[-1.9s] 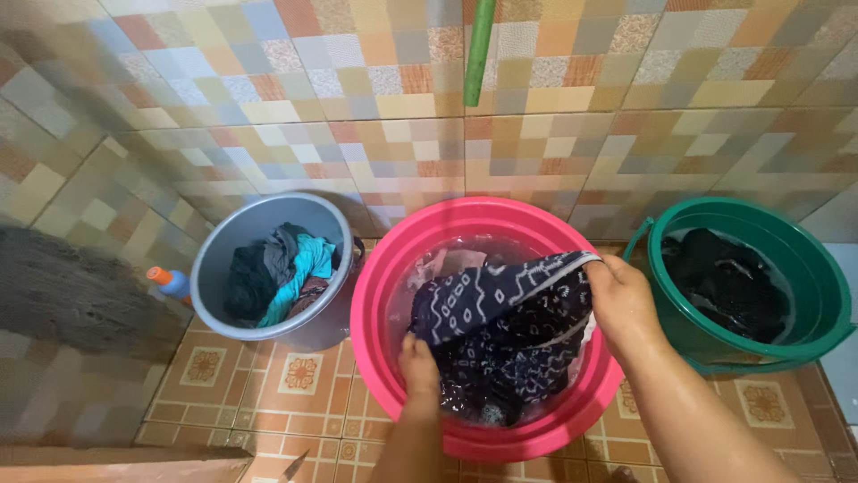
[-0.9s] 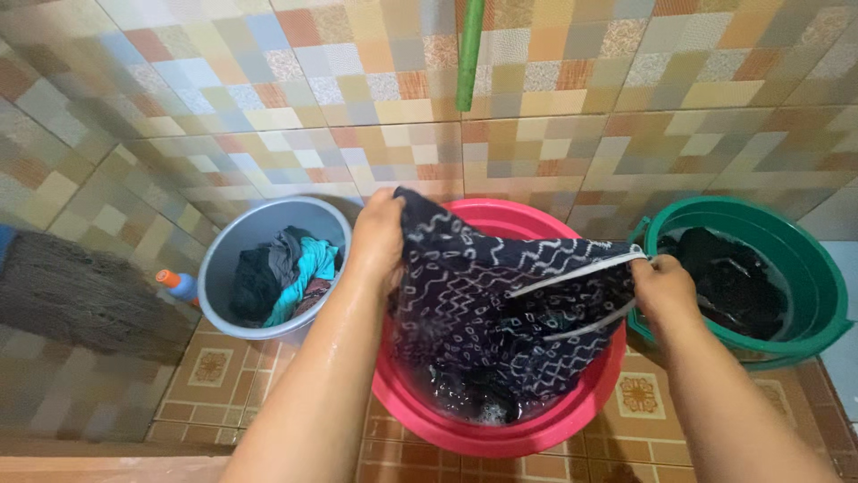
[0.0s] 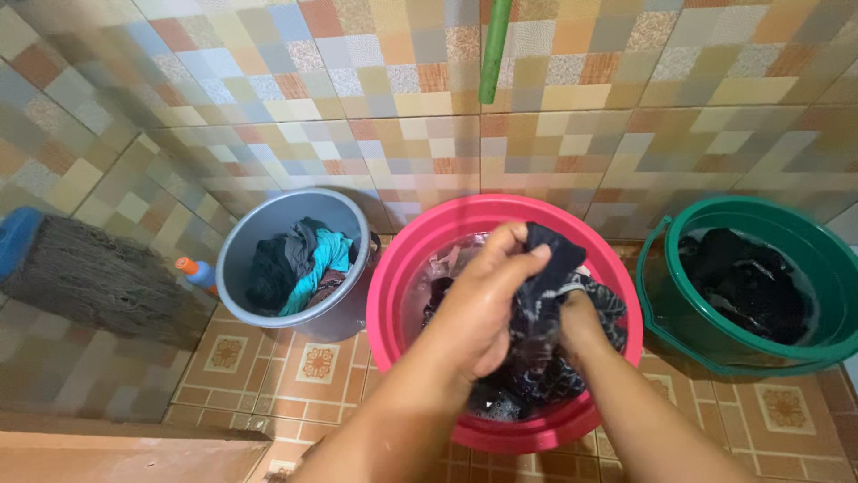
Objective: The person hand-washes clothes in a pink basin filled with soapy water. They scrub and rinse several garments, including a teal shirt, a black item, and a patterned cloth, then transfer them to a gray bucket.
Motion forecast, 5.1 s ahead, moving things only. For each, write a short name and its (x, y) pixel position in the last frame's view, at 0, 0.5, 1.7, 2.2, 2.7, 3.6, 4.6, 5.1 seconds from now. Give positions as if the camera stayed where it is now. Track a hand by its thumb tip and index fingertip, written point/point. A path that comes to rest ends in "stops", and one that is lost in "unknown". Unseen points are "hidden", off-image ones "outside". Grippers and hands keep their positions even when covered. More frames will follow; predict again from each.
navy garment with white pattern: (550, 315) (541, 337) (495, 280) (415, 246) (438, 157) (502, 341) (498, 333) (517, 131)
left hand: (543, 255)/(544, 242) (647, 360)/(636, 336) (413, 160)/(411, 142) (105, 75)/(95, 73) (5, 94)/(38, 85) (457, 388)/(453, 383) (407, 304)/(406, 301) outside
right hand: (545, 296)/(531, 286) (502, 324)/(480, 317) (548, 330)/(548, 280) (656, 278)/(663, 265) unknown

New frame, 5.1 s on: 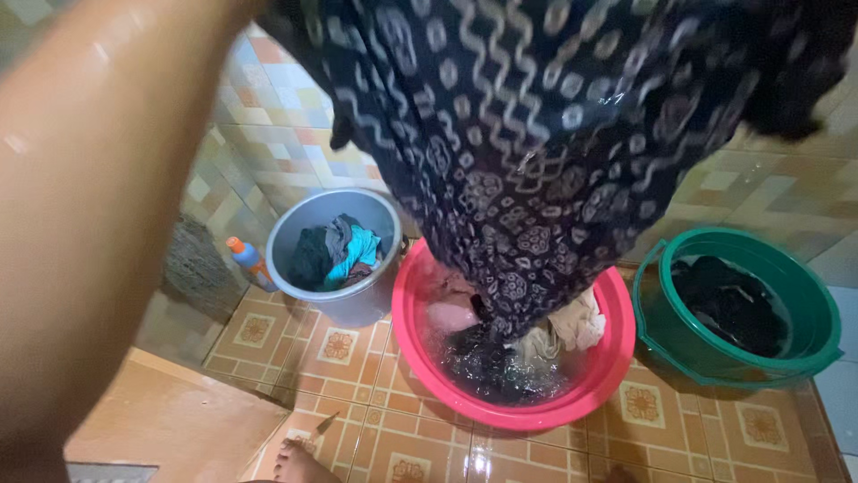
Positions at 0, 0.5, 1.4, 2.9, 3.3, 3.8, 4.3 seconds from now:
navy garment with white pattern: (536, 141) (556, 168) (511, 373) (505, 182) (476, 320) (477, 331) (482, 332)
left hand: (332, 22)/(327, 16) (364, 82)/(353, 60) (459, 371)/(461, 359) unknown

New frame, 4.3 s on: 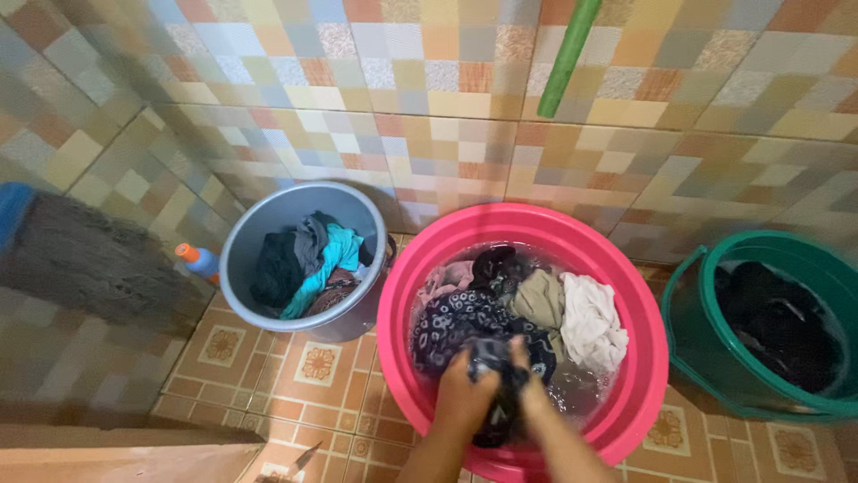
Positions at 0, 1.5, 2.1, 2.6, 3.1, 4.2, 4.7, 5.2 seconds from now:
navy garment with white pattern: (483, 349) (511, 367) (514, 377) (496, 366) (522, 374) (512, 387) (503, 365) (502, 366)
left hand: (497, 379)/(489, 362) (538, 414)/(530, 419) (456, 335)/(454, 341) (449, 345)/(436, 308) (429, 308)/(429, 287) (457, 387)/(440, 328) (471, 378)/(459, 360) (471, 398)/(469, 376)
right hand: (514, 345)/(498, 366) (521, 350)/(524, 357) (563, 371)/(574, 367) (548, 364)/(554, 335) (586, 344)/(592, 289) (553, 372)/(572, 320) (514, 375)/(510, 369) (536, 375)/(527, 367)

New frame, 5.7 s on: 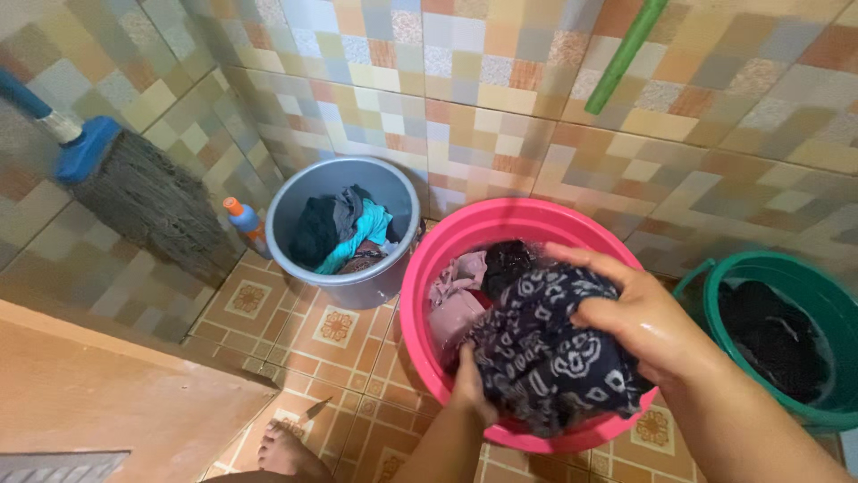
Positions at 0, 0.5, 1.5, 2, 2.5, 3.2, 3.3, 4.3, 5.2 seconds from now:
navy garment with white pattern: (552, 346) (529, 368) (516, 368) (527, 394) (532, 339) (534, 357) (536, 346) (571, 363) (533, 324)
left hand: (470, 341)/(503, 356) (477, 348)/(442, 312) (484, 359)/(463, 341) (473, 345)/(521, 341) (511, 304)/(554, 326) (542, 333)/(536, 316) (533, 327)/(536, 320) (562, 354)/(554, 324) (488, 303)/(532, 301)
right hand: (583, 322)/(551, 261) (585, 383)/(590, 344) (547, 388)/(545, 363) (565, 398)/(549, 399) (615, 314)/(560, 309) (554, 287)/(563, 293) (576, 283)/(568, 293) (553, 325)/(559, 266) (545, 360)/(565, 334)

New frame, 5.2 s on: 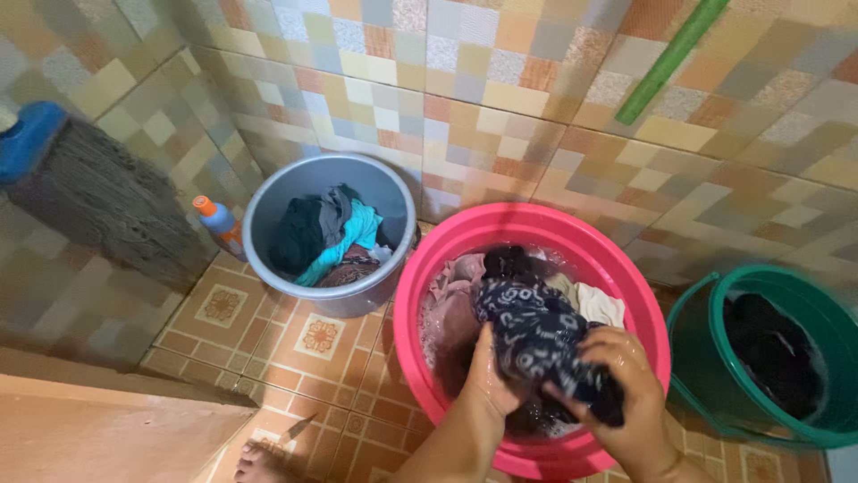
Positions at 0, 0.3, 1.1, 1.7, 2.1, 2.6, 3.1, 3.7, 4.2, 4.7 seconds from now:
navy garment with white pattern: (542, 346) (545, 347) (551, 373) (574, 391) (559, 389) (574, 407) (543, 444) (510, 341) (385, 245) (368, 246)
left hand: (489, 318)/(536, 317) (505, 318)/(533, 314) (492, 301)/(550, 307) (595, 413)/(593, 400) (564, 382)/(562, 387) (586, 388)/(593, 394) (584, 438)/(557, 411) (437, 251)/(460, 253) (333, 253)/(331, 245) (416, 252)/(428, 213)
right hand: (560, 391)/(582, 364) (600, 341)/(588, 342) (599, 354)/(560, 355) (581, 328)/(591, 319) (634, 304)/(611, 303) (607, 322)/(597, 313) (539, 361)/(549, 341) (665, 285)/(662, 283) (582, 350)/(590, 346) (534, 394)/(546, 376)

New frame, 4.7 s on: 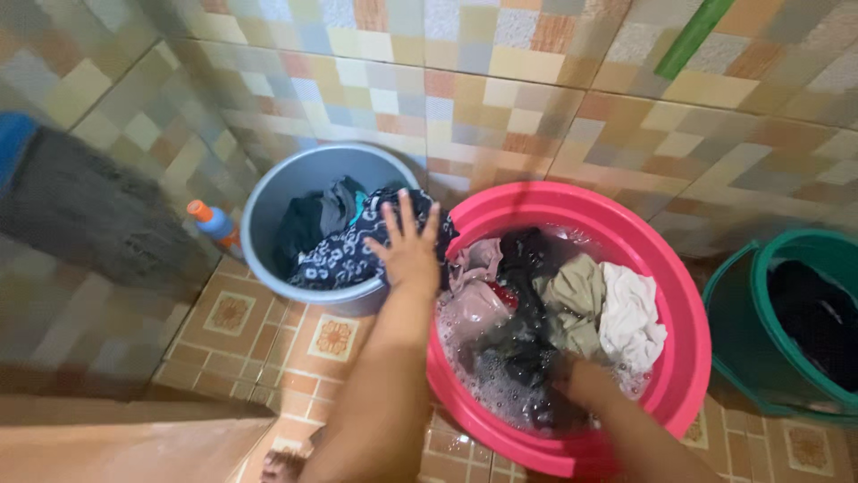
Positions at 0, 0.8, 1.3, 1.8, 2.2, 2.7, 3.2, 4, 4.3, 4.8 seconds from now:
navy garment with white pattern: (369, 244) (349, 216) (343, 241) (356, 246) stops
pale pink bra: (473, 293) (458, 263) (476, 284) (615, 247) (523, 326) (508, 336) (650, 274) (487, 320) (471, 325) (501, 319)
left hand: (421, 246)/(430, 203) (356, 228)/(361, 210) (398, 229)/(391, 230) (556, 304)/(545, 269) (495, 363)/(489, 354) (487, 375)/(486, 356) (541, 216)/(536, 196) (465, 361)/(477, 380) (461, 336)/(491, 342) (496, 328)/(507, 326)
right hand: (554, 383)/(565, 363) (469, 346)/(453, 321) (506, 349)/(508, 328) (638, 219)/(658, 181) (529, 377)/(538, 351) (512, 376)/(514, 359) (617, 276)/(621, 189) (477, 371)/(477, 354) (468, 389)/(483, 384) (530, 344)/(514, 349)

